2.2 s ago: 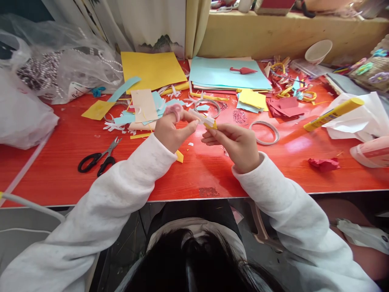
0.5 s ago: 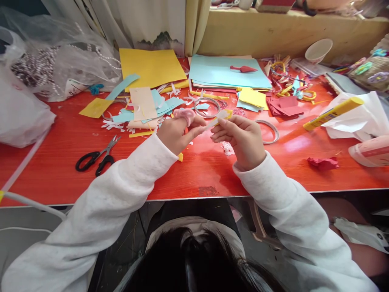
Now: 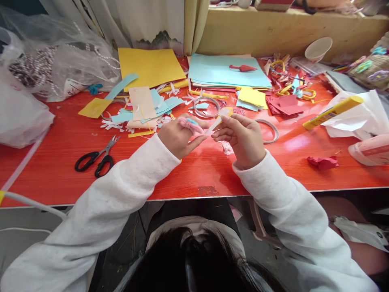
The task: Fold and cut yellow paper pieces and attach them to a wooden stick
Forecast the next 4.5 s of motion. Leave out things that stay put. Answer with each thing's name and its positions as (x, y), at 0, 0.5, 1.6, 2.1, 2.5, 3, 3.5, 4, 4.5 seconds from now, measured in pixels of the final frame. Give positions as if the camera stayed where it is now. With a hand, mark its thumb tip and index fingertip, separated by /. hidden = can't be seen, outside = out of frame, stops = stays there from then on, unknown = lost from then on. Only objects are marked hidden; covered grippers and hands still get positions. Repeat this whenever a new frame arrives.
black-handled scissors: (98, 157) (98, 157) (98, 157) (98, 157) (98, 157) (129, 171) (148, 174) (165, 175) (225, 136)
tapered yellow paper piece with tape: (221, 118) (221, 121) (203, 120) (73, 88) outside (83, 140) (100, 141) (128, 135) (188, 99)
pink craft knife: (191, 125) (195, 132) (169, 99) outside outside (13, 138) (32, 133) (74, 123) (147, 74)
left hand: (206, 136)/(205, 129) (208, 139)/(213, 130) (200, 114)/(198, 114) (66, 77)/(46, 53) outside (80, 131)/(71, 117) (102, 134)/(95, 124) (131, 127)/(123, 118) (193, 89)/(185, 87)
right hand: (223, 114)/(220, 122) (219, 119)/(216, 117) (208, 129)/(209, 128) (186, 134)/(182, 133) (78, 182)/(86, 176) (121, 174)/(136, 161) (144, 179)/(146, 163) (170, 183)/(168, 169) (221, 151)/(212, 128)

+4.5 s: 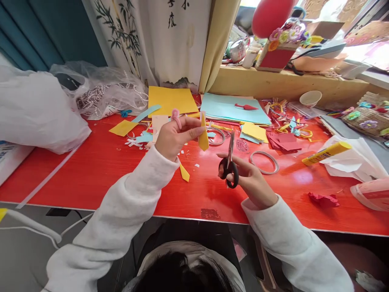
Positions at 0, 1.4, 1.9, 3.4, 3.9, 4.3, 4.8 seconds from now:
black-handled scissors: (230, 164) (224, 175) stops
tapered yellow paper piece with tape: (203, 135) (214, 155) (215, 156) (214, 158) (217, 162) stops
pink craft knife: (176, 117) (189, 137) (189, 138) (191, 139) (193, 142) stops
left hand: (207, 129)/(202, 126) (219, 148)/(211, 147) (218, 148)/(212, 148) (218, 151)/(211, 152) (221, 154)/(215, 156) stops
right hand: (226, 177)/(219, 156) (216, 181)/(213, 171) (219, 180)/(214, 170) (218, 180)/(216, 181) (218, 177)/(218, 182) (219, 177)/(220, 186) (217, 177)/(215, 179)

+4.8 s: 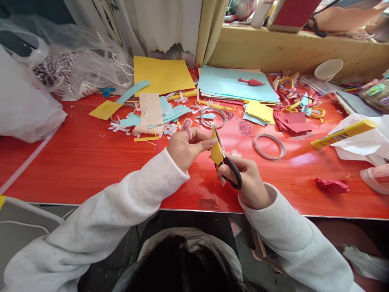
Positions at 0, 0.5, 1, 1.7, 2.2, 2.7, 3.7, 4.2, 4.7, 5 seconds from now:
black-handled scissors: (226, 162) (230, 162) (229, 161) (232, 161) (233, 161) (257, 150) (234, 160) (232, 163) (227, 152) (233, 149)
tapered yellow paper piece with tape: (216, 148) (218, 152) (219, 152) (219, 155) (216, 155) (195, 150) (184, 171) (198, 158) (199, 157) (205, 159)
pink craft knife: (187, 125) (191, 127) (191, 128) (194, 130) (193, 126) (180, 121) (186, 142) (184, 134) (191, 138) (188, 137)
left hand: (220, 139)/(213, 142) (226, 144)/(215, 147) (225, 146)/(214, 148) (228, 150)/(217, 151) (225, 147)/(215, 148) (202, 144)/(200, 145) (192, 170)/(190, 166) (198, 159)/(196, 158) (201, 169)/(212, 156) (192, 168)/(205, 152)
right hand: (215, 165)/(212, 167) (225, 164)/(219, 173) (222, 164)/(221, 173) (231, 161)/(223, 171) (227, 164)/(223, 165) (256, 148)/(241, 151) (234, 165)/(216, 158) (233, 170)/(214, 162) (209, 162)/(214, 149) (217, 157)/(219, 147)

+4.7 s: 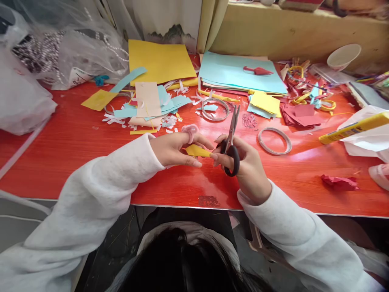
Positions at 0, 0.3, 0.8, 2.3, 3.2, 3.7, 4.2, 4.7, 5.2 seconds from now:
black-handled scissors: (230, 146) (237, 143) (239, 141) (225, 163) (224, 165) stops
tapered yellow paper piece with tape: (199, 152) (206, 153) (208, 138) (192, 125) stops
pink craft knife: (190, 131) (187, 130) (183, 117) (169, 112) stops
left hand: (201, 165)/(213, 150) (192, 163)/(206, 147) (216, 135)/(209, 139) (202, 120)/(197, 129) (202, 123)/(197, 128) (207, 126)/(197, 134) (200, 123)/(197, 127) (203, 125)/(198, 130) (203, 125)/(198, 133)
right hand: (211, 157)/(216, 143) (219, 152)/(221, 141) (219, 148)/(225, 138) (208, 173)/(213, 166) (208, 176)/(215, 173) (207, 178)/(211, 173) (212, 175)/(210, 171) (214, 174)/(208, 170) (214, 172)/(208, 171)

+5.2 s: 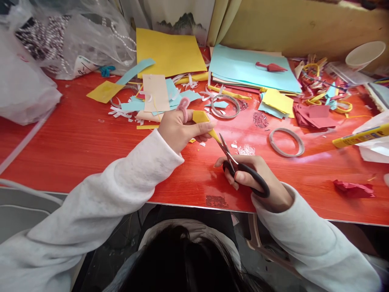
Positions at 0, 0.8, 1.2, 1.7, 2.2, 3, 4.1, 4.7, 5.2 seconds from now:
black-handled scissors: (235, 165) (235, 165) (235, 164) (240, 165) (241, 164) stops
tapered yellow paper piece with tape: (206, 124) (206, 126) (206, 124) (207, 120) (207, 111) (214, 125) (227, 124) (224, 118) (230, 132)
pink craft knife: (184, 106) (184, 108) (183, 107) (182, 99) (178, 99) (188, 111) (188, 111) (185, 106) (196, 116)
left hand: (217, 123)/(212, 130) (219, 123)/(211, 129) (220, 121)/(211, 128) (216, 114)/(209, 117) (217, 108)/(211, 113) (223, 120)/(217, 126) (218, 129)/(222, 120) (224, 138)/(211, 120) (226, 134)/(219, 138)
right hand: (230, 173)/(218, 171) (220, 174)/(225, 173) (220, 171)/(226, 172) (232, 169)/(225, 170) unknown

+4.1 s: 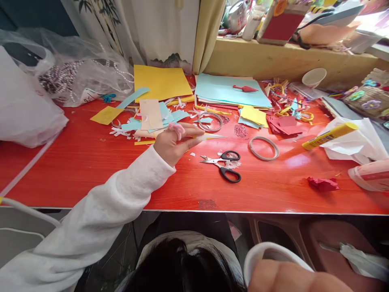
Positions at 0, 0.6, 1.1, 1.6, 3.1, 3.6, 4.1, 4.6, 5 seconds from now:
tapered yellow paper piece with tape: (208, 137) (205, 133) (211, 143) (208, 145) (200, 141) (202, 134) (204, 136) stops
pink craft knife: (177, 129) (174, 126) (184, 132) (186, 135) (164, 121) (168, 144) (188, 151) stops
left hand: (202, 142)/(204, 134) (206, 148)/(196, 134) (208, 145)/(205, 148) (207, 149)/(207, 152) (192, 130)/(190, 128) (193, 138)/(195, 133) (202, 145)/(202, 143) (201, 148)/(205, 146) (199, 148)/(200, 147)

